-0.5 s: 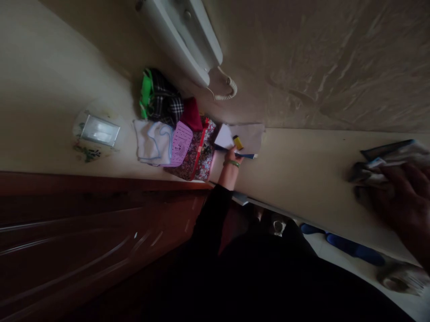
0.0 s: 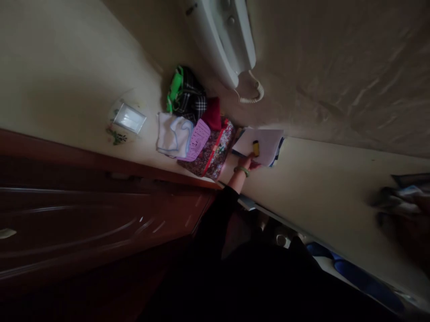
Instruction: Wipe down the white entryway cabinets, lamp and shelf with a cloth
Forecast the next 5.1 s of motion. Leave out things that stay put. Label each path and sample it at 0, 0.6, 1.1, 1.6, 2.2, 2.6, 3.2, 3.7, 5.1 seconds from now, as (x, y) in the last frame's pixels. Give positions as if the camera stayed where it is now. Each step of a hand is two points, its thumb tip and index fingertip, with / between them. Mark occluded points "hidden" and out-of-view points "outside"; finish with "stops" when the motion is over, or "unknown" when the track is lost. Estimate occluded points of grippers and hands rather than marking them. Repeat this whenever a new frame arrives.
grey cloth with blue trim: hidden (288, 202) (210, 159) (231, 127) (210, 169) (212, 163) (216, 152) (219, 143) (387, 226)
left hand: (250, 144)/(249, 145) (247, 159)/(245, 160) (191, 151)/(175, 141) (192, 151)/(182, 140) (190, 151)/(186, 139) (190, 150)/(187, 138) (189, 150)/(185, 138) (190, 151)/(183, 137) (254, 155)/(259, 158)

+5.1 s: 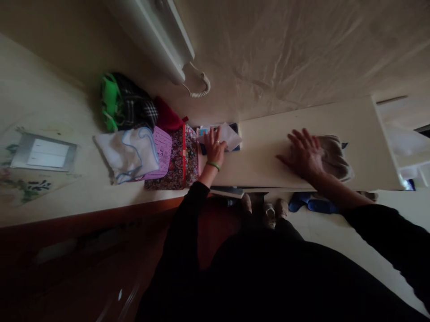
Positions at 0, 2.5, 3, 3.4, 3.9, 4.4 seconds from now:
grey cloth with blue trim: (331, 157) (331, 157) (331, 157) (331, 157) (222, 165) (283, 122)
stack of papers and booklets with yellow lighter: (220, 138) (222, 132) (220, 137) (219, 134) (221, 129) (218, 132)
left hand: (223, 146)/(228, 147) (212, 135)/(217, 121) (226, 147)/(224, 131) (216, 143)/(223, 130) (213, 139)/(220, 126) (216, 143)/(223, 127)
right hand: (276, 155)/(284, 136) (240, 137)/(239, 136) (232, 130)/(232, 132) (271, 146)/(271, 135) (216, 175)/(209, 172) (268, 129)/(263, 125)

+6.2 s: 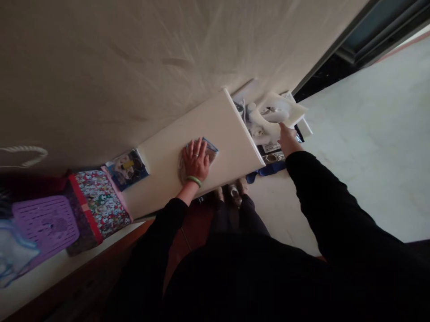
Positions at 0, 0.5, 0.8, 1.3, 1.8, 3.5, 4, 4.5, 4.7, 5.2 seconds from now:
grey cloth with blue trim: (200, 157) (199, 157) (199, 155) (229, 146) (231, 141) (229, 143) (229, 143) (229, 141) (229, 141) (225, 144)
white plastic lid with oval opening: hidden hidden hidden outside outside hidden hidden outside outside (394, 63)
white plastic divided box: (263, 128) (263, 128) (263, 128) (263, 128) (263, 128) (263, 128) (280, 123) (302, 117) (352, 116) (325, 110)
left hand: (206, 156)/(206, 142) (206, 157)/(206, 141) (205, 157)/(196, 142) (229, 153)/(229, 141) (231, 151)/(225, 139) (233, 151)/(226, 143) (233, 151)/(226, 142) (233, 150)/(226, 140) (232, 151)/(225, 140) (230, 151)/(222, 143)

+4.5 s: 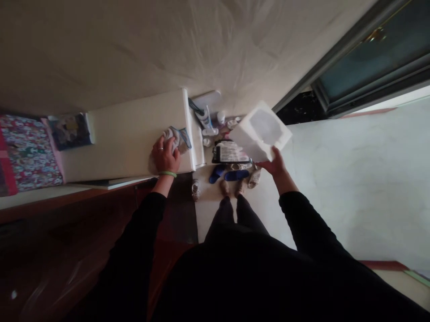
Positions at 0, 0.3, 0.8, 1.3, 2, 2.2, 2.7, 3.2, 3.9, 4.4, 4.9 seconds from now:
grey cloth with blue trim: (175, 140) (175, 140) (170, 142) (170, 144) (173, 142) (173, 142) (169, 147) stops
white plastic lid with oval opening: (266, 130) (316, 151) (300, 126) (271, 121) stops
white plastic divided box: (249, 141) (285, 154) (279, 142) (267, 142) (267, 142) (267, 142) (267, 142) (267, 142) (267, 142) hidden hidden
black packet with white label: (230, 152) (230, 152) (230, 152) (230, 152) (233, 152) (234, 152) (236, 151) (248, 155) (282, 146) (269, 133) (269, 133)
bundle of white socks: (232, 123) (232, 123) (232, 123) (232, 123) (232, 123) (232, 123) (232, 123) (232, 123) (232, 123) (232, 123) (246, 125)
left hand: (176, 149)/(174, 138) (175, 150)/(173, 138) (174, 149)/(169, 140) (176, 148)/(168, 142) (178, 147)/(172, 140) (179, 148)/(168, 136) (225, 174)/(228, 166) (234, 174)/(235, 168) (235, 180)/(235, 175) (234, 183)/(233, 178) (228, 182)/(228, 178)
right hand: (276, 148)/(266, 146) (304, 163)/(288, 162) (291, 143)/(284, 146) unknown

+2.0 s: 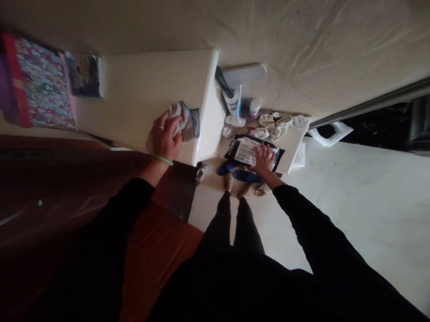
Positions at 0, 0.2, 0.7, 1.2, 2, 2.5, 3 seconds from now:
grey cloth with blue trim: (181, 121) (181, 121) (173, 126) stops
black packet with white label: (253, 153) (254, 153) (256, 152) (268, 163) (319, 167) (310, 144) (310, 144)
left hand: (184, 129)/(181, 118) (184, 131)/(177, 112) (225, 187)/(233, 179) (242, 180)/(246, 174) (240, 186)/(243, 180) (238, 188)/(240, 182) (232, 184)/(235, 179)
right hand: (249, 167)/(254, 147) (251, 167)/(254, 149) (254, 166)/(257, 144) (266, 176)/(271, 161) (317, 172)/(319, 173) (267, 143)/(276, 131) (282, 131)/(286, 129)

